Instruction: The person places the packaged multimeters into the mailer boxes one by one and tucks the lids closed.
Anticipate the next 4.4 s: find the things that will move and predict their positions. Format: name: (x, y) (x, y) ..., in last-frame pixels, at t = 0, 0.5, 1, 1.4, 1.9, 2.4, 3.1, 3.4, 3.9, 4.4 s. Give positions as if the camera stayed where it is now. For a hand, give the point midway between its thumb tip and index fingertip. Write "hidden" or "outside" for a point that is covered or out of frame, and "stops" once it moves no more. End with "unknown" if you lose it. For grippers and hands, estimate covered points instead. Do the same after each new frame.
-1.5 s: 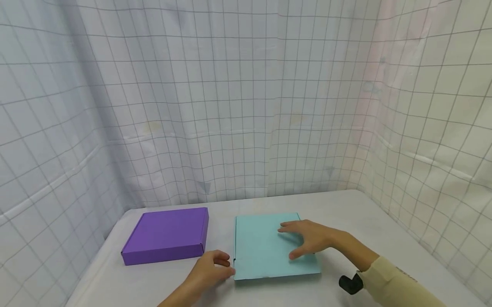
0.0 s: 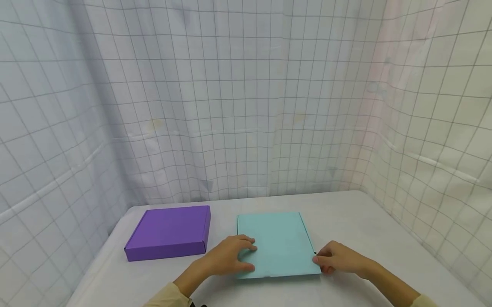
left hand: (248, 259) (248, 259) (248, 258) (233, 252) (231, 255) stops

